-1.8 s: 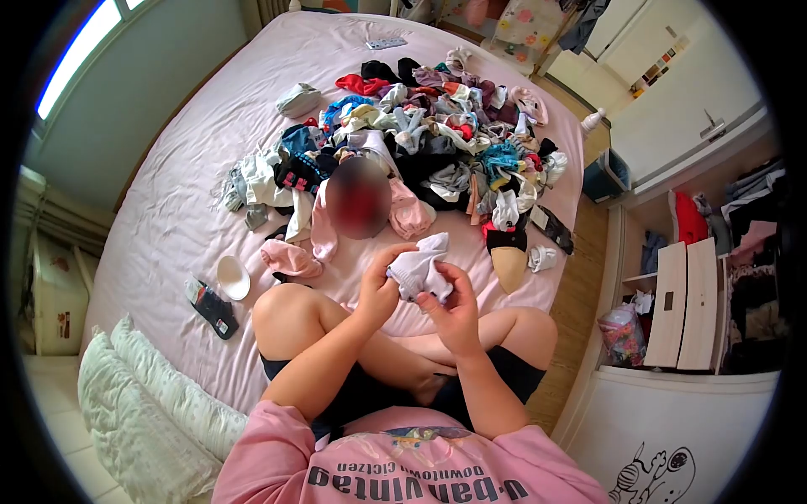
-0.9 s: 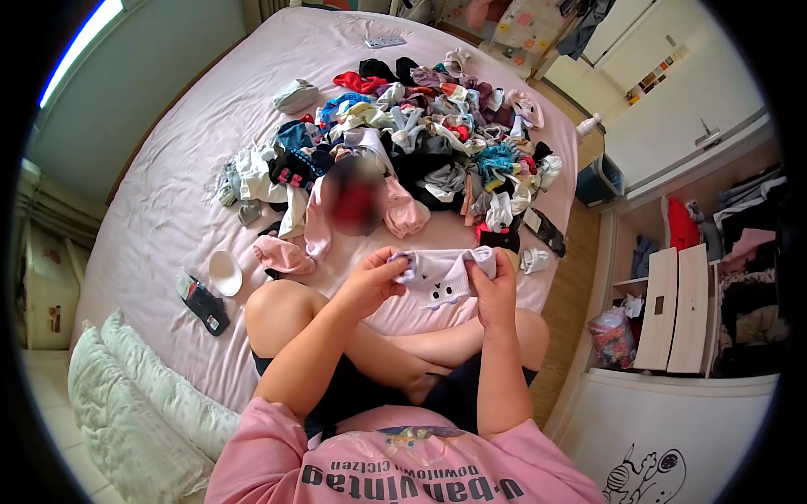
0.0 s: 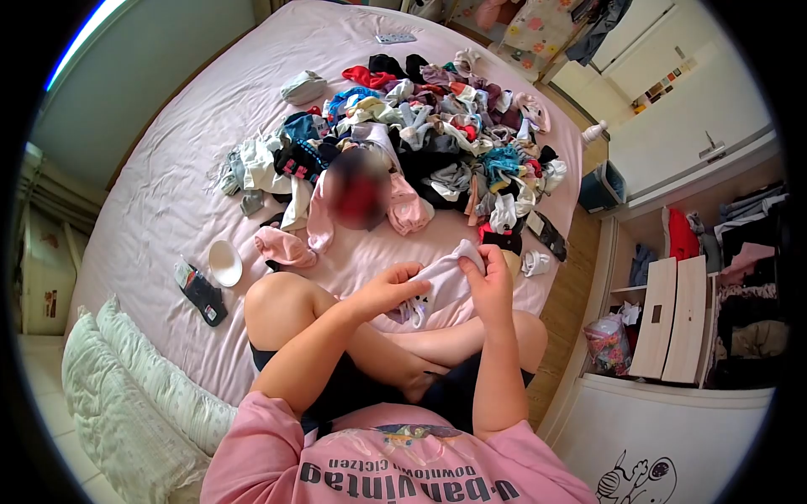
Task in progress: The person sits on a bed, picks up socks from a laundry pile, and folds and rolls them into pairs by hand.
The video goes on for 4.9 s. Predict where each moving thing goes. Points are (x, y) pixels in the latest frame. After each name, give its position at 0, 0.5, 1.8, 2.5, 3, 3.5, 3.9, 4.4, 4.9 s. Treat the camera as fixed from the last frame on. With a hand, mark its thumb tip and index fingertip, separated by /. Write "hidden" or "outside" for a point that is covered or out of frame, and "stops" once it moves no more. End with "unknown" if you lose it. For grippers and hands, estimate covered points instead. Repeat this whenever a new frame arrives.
lavender sock pair with cartoon face: (431, 283) (417, 285) (417, 276) (424, 296) (411, 290) (429, 284) (419, 275) (423, 270) (416, 290)
left hand: (427, 283)/(431, 289) (417, 263)/(425, 265) (410, 261)/(402, 261) (423, 275)/(424, 271) (422, 278)/(427, 272) (420, 293)/(429, 264) (418, 281)/(408, 267) (418, 282)/(413, 268) (415, 267)/(418, 271)
right hand: (459, 263)/(468, 256) (436, 283)/(444, 266) (429, 292)/(434, 271) (439, 285)/(444, 276) (431, 283)/(431, 270) (443, 273)/(453, 266) (415, 287)/(436, 269) (419, 286)/(430, 265) (432, 294)/(433, 279)

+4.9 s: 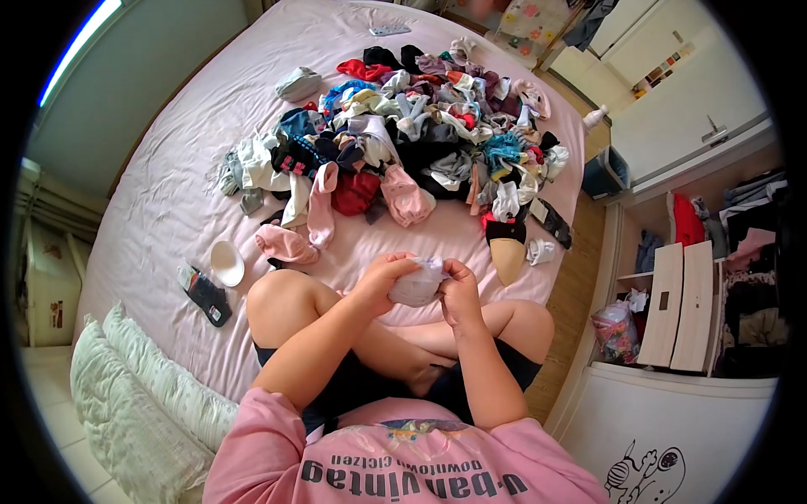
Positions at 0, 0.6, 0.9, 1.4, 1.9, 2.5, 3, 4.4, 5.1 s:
lavender sock pair with cartoon face: (417, 282) (427, 284) (412, 269) (437, 301) (439, 263) (440, 276) (439, 271) (442, 274) (435, 267)
left hand: (416, 259)/(419, 263) (427, 263)/(429, 265) (415, 255)/(417, 259) (415, 282)/(432, 281) (434, 275)/(438, 254) (423, 264)/(424, 260) (437, 284)/(432, 255) (433, 274)/(432, 259) (424, 259)/(423, 257)
right hand: (435, 287)/(435, 271) (438, 271)/(439, 265) (428, 270)/(432, 273) (446, 271)/(440, 273) (437, 281)/(446, 270) (459, 268)/(461, 259) (454, 268)/(458, 252) (458, 258)/(452, 260) (447, 271)/(444, 257)

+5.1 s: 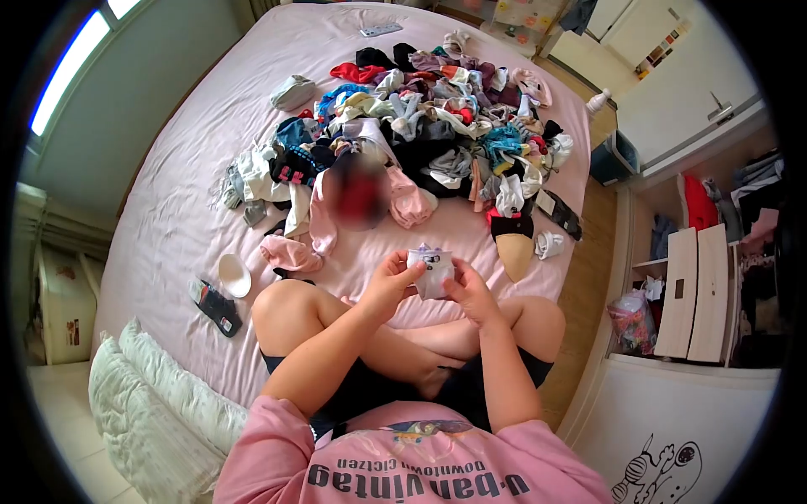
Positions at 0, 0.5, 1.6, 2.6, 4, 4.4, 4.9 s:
lavender sock pair with cartoon face: (430, 272) (454, 267) (446, 257) (252, 316) stops
long pink sock: (320, 214) (320, 214) (320, 214) (320, 214) (383, 192) (372, 245) (392, 248)
left hand: (422, 262)/(421, 260) (414, 256)/(416, 257) (433, 272)/(421, 263) (249, 322)/(239, 325) (370, 216)/(364, 196) (336, 210)/(341, 214) (343, 217)/(339, 220)
right hand: (446, 274)/(444, 259) (463, 270)/(460, 271) (460, 261)/(458, 256) (404, 291)/(402, 287) (405, 278)/(411, 263) (391, 271)/(391, 265) (427, 262)/(428, 258)

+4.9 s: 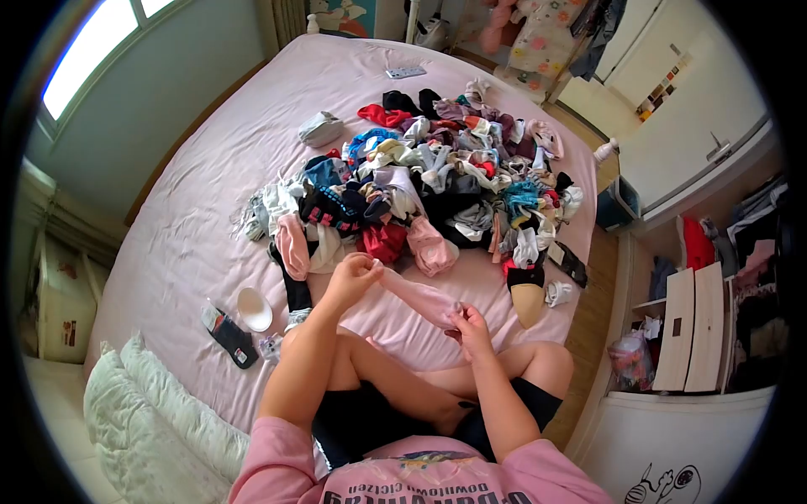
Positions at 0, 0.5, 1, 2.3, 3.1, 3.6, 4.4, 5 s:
long pink sock: (419, 296) (367, 247) (345, 257) stops
red sock with black lettering: (485, 168) (485, 168) (485, 168) (472, 171) (445, 258) (446, 322) (462, 364) (492, 316)
left hand: (379, 266)/(373, 267) (338, 228)/(333, 221) (386, 244)/(380, 212) (404, 250)/(398, 221) (435, 269)/(430, 242) (428, 317)/(442, 301) (435, 347)/(463, 352) (426, 295)/(439, 301)
right hand: (453, 311)/(453, 307) (431, 297)/(428, 294) (450, 215)/(457, 196) (477, 175)/(477, 164) (443, 286)/(455, 267) (457, 342)/(457, 328) (430, 321)/(425, 325) (553, 303)/(553, 301)

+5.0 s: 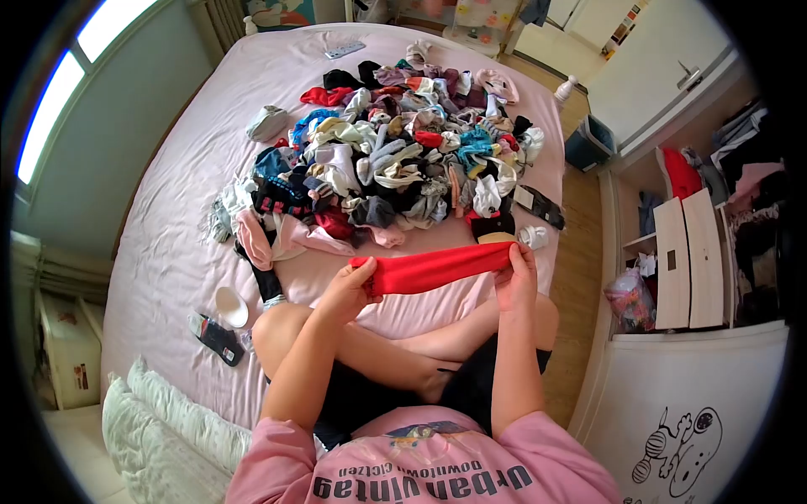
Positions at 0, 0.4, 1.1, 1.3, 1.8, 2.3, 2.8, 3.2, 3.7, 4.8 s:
red sock with black lettering: (439, 268) (438, 272) (430, 263) (428, 271) (423, 279) (420, 272) (409, 275) stops
red sock with black lettering: (427, 139) (427, 139) (427, 139) (427, 139) (427, 139) (427, 139) (423, 134) (455, 133) (443, 277) (430, 302)
left hand: (369, 258)/(385, 263) (373, 262)/(378, 268) (368, 260)/(371, 260) (381, 258)/(387, 259) (403, 299)/(398, 267) (419, 295)/(416, 269) (401, 246)/(401, 242) (398, 235)/(405, 226) (418, 279)/(428, 271) (442, 322)/(439, 295)
right hand: (511, 246)/(511, 244) (505, 250)/(501, 249) (483, 248)/(482, 250) (471, 253)/(469, 258) (452, 270)/(459, 256) (453, 240)/(455, 237) (427, 151)/(425, 145) (499, 131)/(500, 120) (458, 288)/(475, 260) (447, 297)/(456, 270)

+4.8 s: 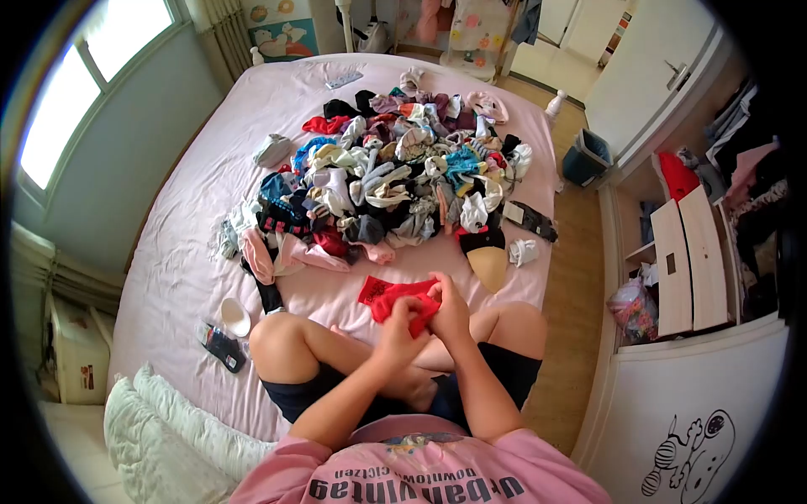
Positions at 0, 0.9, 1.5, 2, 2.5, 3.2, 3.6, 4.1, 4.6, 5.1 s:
red sock with black lettering: (410, 307) (391, 320) (398, 316) (400, 313) (403, 304) (420, 302) (424, 299) (410, 304) (407, 303) (392, 299)
left hand: (422, 327)/(417, 300) (378, 327)/(409, 303) (360, 294)/(391, 300) (394, 315)/(400, 312) (391, 307)/(396, 302) (375, 295)/(375, 295) (367, 295)/(362, 299) (368, 297)/(369, 292) (355, 291)/(350, 293) (369, 298)/(361, 295)
right hand: (429, 304)/(436, 279) (426, 307)/(420, 301) (460, 279)/(453, 285) (430, 312)/(431, 297) (449, 299)/(441, 283) (466, 282)/(463, 281) (472, 281)/(469, 280) (449, 305)/(448, 296) (462, 292)/(458, 288) (422, 314)/(428, 308)

